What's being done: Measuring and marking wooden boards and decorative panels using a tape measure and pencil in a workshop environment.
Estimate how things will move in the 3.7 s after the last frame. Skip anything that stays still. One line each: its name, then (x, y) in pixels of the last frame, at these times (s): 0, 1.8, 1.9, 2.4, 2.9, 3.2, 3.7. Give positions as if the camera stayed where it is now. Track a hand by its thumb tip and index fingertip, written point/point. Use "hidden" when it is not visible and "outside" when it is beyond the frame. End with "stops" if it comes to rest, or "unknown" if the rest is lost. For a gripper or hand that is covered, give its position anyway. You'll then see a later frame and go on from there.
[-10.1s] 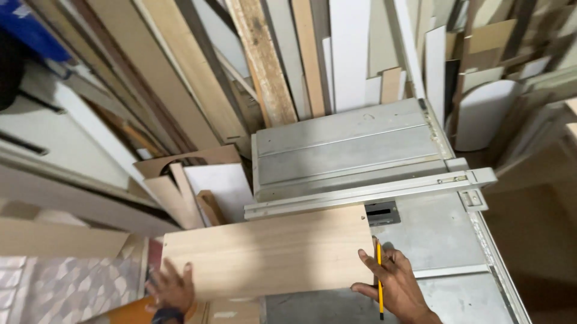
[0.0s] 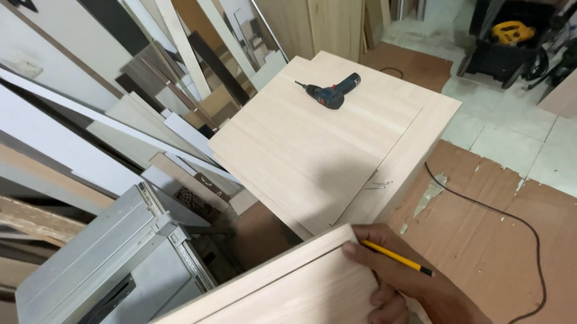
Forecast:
light wooden board assembly: (288, 293) (335, 245) (335, 243) (349, 209) (360, 166) (361, 163) (363, 162)
yellow pencil: (395, 257) (417, 142) (416, 141) (419, 128) (406, 100) (403, 101) hidden
right hand: (341, 243)/(332, 256) (387, 142)/(387, 152) (386, 141)/(387, 150) (389, 128)/(397, 134) (385, 96)/(390, 100) (383, 101)/(385, 100) (390, 98)/(396, 99)

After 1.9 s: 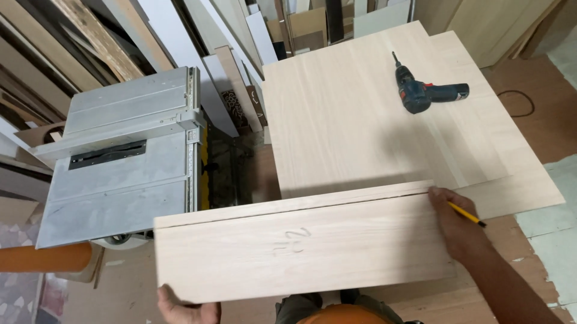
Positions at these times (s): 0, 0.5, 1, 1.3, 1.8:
light wooden board assembly: (302, 245) (341, 223) (390, 186) (394, 183) (397, 184)
yellow pencil: (465, 213) (482, 200) (504, 151) (499, 149) hidden
left hand: (165, 281)/(176, 267) (223, 248)/(226, 242) (268, 225)/(274, 238) (274, 225)/(281, 232) (270, 210)/(273, 200)
right hand: (432, 189)/(426, 197) (450, 176)/(453, 188) (483, 131)/(485, 138) (477, 134)/(480, 134) (487, 137)/(493, 142)

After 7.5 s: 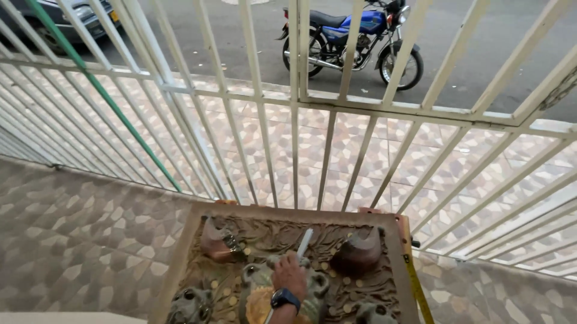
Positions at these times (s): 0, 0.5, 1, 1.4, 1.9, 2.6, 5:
yellow pencil: hidden hidden hidden outside outside outside (549, 323)
thin silver metal strip: (296, 261) (322, 258) (394, 288) (422, 300) outside outside (420, 305)
left hand: (303, 267)/(295, 259) (327, 265)/(325, 260) (414, 275)/(409, 239) (428, 270)/(431, 249) (443, 279)/(447, 254) (427, 260)/(451, 260) (419, 261)/(422, 258)

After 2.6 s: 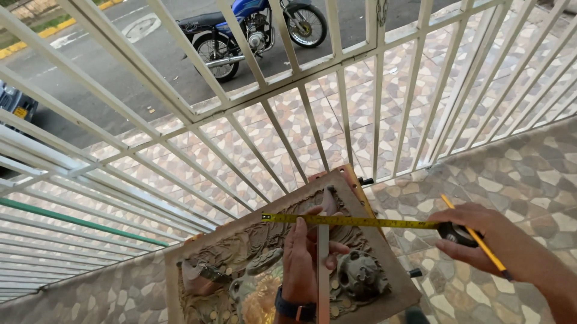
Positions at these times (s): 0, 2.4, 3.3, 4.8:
yellow pencil: (475, 237) (463, 198) (476, 237) (484, 237)
thin silver metal strip: (323, 270) (322, 254) (320, 238) (321, 276)
right hand: (437, 241)/(426, 223) (450, 240)/(442, 215) (436, 239)/(427, 224) (445, 243)/(434, 222)

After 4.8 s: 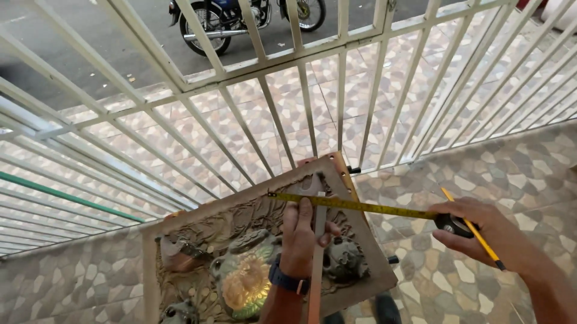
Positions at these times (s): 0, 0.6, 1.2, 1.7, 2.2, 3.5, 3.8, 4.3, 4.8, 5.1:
yellow pencil: (472, 229) (473, 222) (473, 219) (471, 217) stops
left hand: (307, 199)/(326, 199) (307, 199)/(322, 205) (307, 201)/(318, 211) (306, 199)/(320, 209) (305, 199)/(319, 206) (306, 198)/(324, 205) stops

